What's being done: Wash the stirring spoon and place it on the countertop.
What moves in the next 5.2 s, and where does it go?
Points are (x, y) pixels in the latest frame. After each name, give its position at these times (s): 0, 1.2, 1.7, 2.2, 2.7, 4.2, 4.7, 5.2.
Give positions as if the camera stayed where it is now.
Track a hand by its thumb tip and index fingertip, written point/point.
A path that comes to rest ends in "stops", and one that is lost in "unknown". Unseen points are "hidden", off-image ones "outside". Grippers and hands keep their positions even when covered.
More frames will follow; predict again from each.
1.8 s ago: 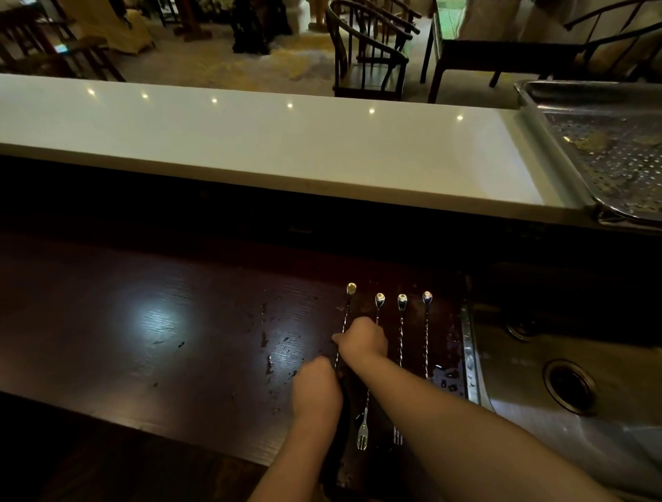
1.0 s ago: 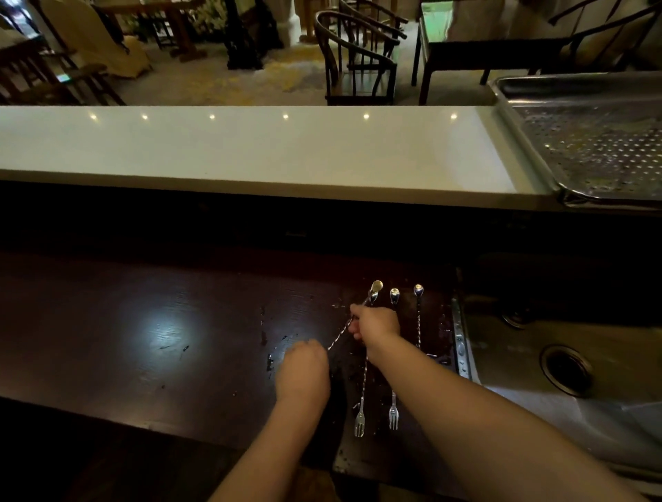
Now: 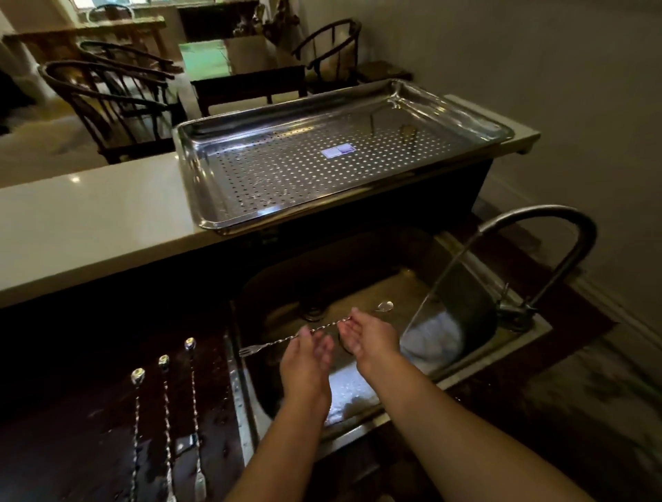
twisted metal bar spoon: (317, 329) (368, 311) (364, 315) (371, 316) (409, 305) (481, 287) (411, 318) (278, 354)
left hand: (308, 328)/(316, 328) (359, 310)/(367, 311) (359, 313)/(363, 314) (363, 317)/(370, 317) (392, 306)/(397, 309) (434, 291)/(445, 294) (373, 313)/(379, 317) (250, 359)/(254, 364)
right hand: (349, 314)/(345, 317) (399, 299)/(396, 306) (424, 300)/(417, 306) (389, 315)/(394, 322) (425, 299)/(424, 306) (492, 281)/(487, 283) (413, 313)/(409, 322) (296, 340)/(291, 354)

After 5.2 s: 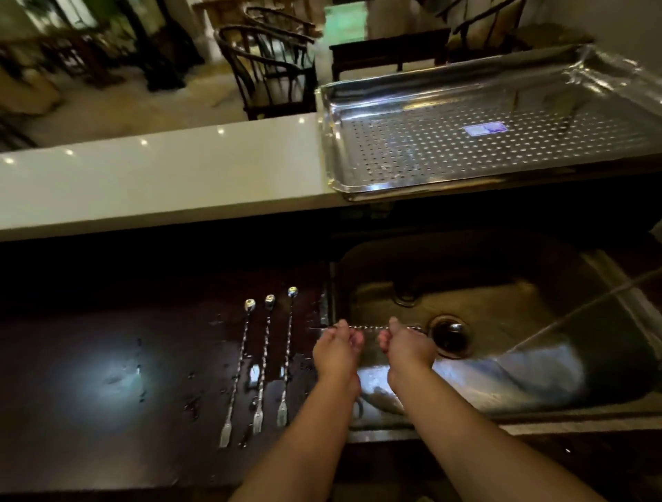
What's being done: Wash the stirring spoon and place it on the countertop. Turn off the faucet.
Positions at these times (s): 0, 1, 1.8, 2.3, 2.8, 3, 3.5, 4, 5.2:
twisted metal bar spoon: (372, 328) (207, 355) (213, 364) (216, 355) stops
left hand: (346, 323)/(349, 330) (189, 360)/(194, 361) (190, 379)/(204, 375) (223, 348)/(221, 337) (353, 332)/(348, 314) (422, 332)/(410, 311) (520, 366)/(509, 348) (513, 377)/(501, 359) (520, 377)/(512, 360)
right hand: (393, 321)/(385, 333) (205, 346)/(204, 356) (214, 352)/(216, 358) (229, 331)/(242, 337) (368, 314)/(372, 312) (450, 322)/(449, 312) (613, 361)/(614, 340) (644, 356)/(657, 333) (621, 359)/(631, 333)

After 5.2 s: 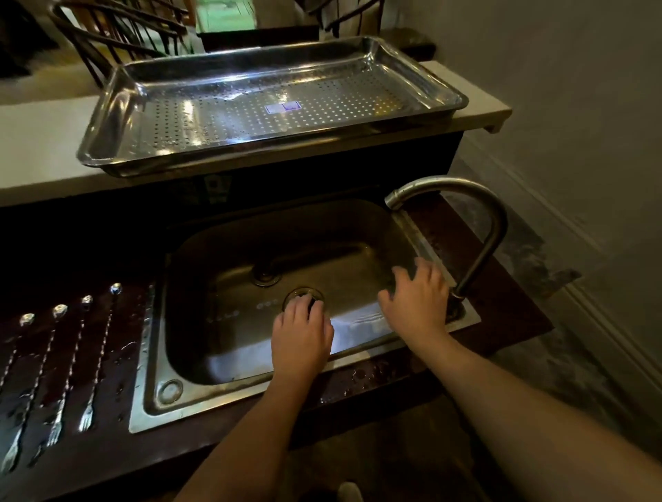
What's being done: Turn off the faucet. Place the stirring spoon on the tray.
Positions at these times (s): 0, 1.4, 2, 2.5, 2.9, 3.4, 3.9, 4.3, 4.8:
twisted metal bar spoon: (6, 378) (6, 378) (35, 386) (58, 381) (34, 366) outside (63, 85) (107, 75) (118, 93)
twisted metal bar spoon: (36, 385) (36, 385) (39, 386) (53, 381) (28, 366) outside (43, 76) (92, 66) (108, 87)
twisted metal bar spoon: (71, 370) (71, 370) (67, 371) (66, 380) (42, 365) outside (59, 83) (103, 73) (114, 91)
twisted metal bar spoon: (101, 355) (101, 355) (74, 366) (64, 380) (39, 365) outside (58, 82) (102, 72) (133, 73)
left hand: (322, 324)/(316, 311) outside (42, 369)/(37, 375) (52, 365)/(62, 361) (29, 348)/(39, 345) outside (43, 63)/(74, 52) (106, 55)/(128, 37) (115, 73)/(122, 72)
right hand: (387, 291)/(398, 270) (83, 328)/(114, 302) (74, 352)/(62, 363) (66, 361)/(53, 365) (43, 348)/(34, 351) outside (50, 65)/(57, 78) (73, 23)/(90, 35) (119, 37)/(120, 51)

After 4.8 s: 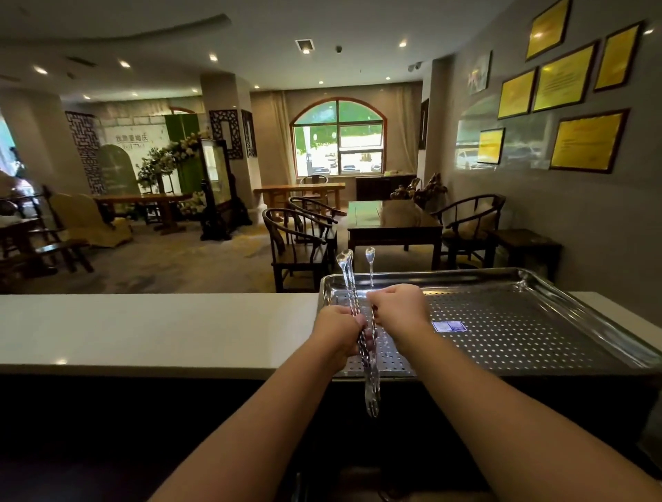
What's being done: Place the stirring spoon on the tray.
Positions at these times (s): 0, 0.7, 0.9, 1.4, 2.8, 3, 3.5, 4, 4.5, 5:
twisted metal bar spoon: (359, 331) (331, 353) (331, 352) (336, 343) (355, 352) (356, 350) (361, 345) (372, 342) stops
twisted metal bar spoon: (359, 331) (330, 351) (331, 351) (335, 342) (355, 351) (357, 349) (362, 343) (382, 338) (436, 320) (435, 331)
twisted metal bar spoon: (359, 331) (330, 351) (331, 350) (335, 340) (394, 337) (391, 337) (395, 318) stops
twisted metal bar spoon: (373, 321) (357, 335) (357, 336) (357, 319) stops
left hand: (362, 319)/(368, 321) (331, 341)/(329, 336) (332, 340)/(330, 337) (336, 336)/(339, 333) (359, 336)/(358, 338) (359, 335)/(357, 335) (363, 333)/(365, 334) (373, 330)/(374, 328) stops
right hand: (370, 298)/(370, 307) (360, 322)/(361, 328) (359, 324)/(360, 328) (340, 342)/(342, 353) (403, 334)/(401, 340) (403, 332)/(401, 338) (367, 344)/(372, 355) (379, 342)/(381, 352) (445, 327)/(445, 336) (452, 338)/(442, 343)

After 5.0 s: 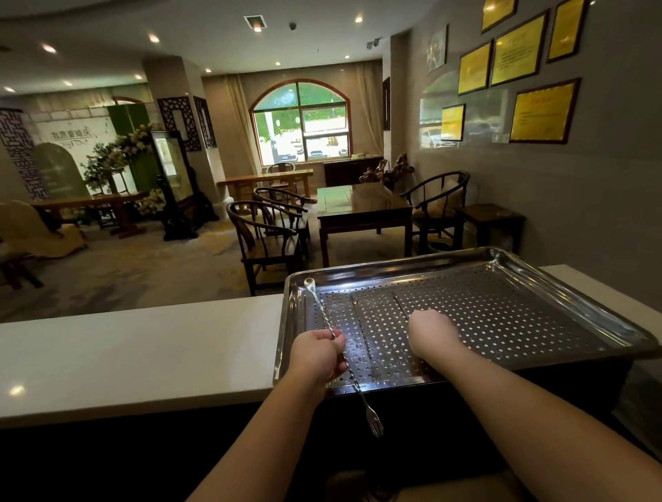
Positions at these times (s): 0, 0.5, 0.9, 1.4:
twisted metal bar spoon: (342, 354) (353, 344) (377, 330) (463, 319)
left hand: (342, 339)/(344, 336) (352, 327)/(356, 332) (374, 319)/(375, 319) (375, 322)/(379, 339)
right hand: (428, 333)/(419, 339) (357, 361)/(364, 371) (394, 348)/(397, 361) (472, 325)/(474, 336)

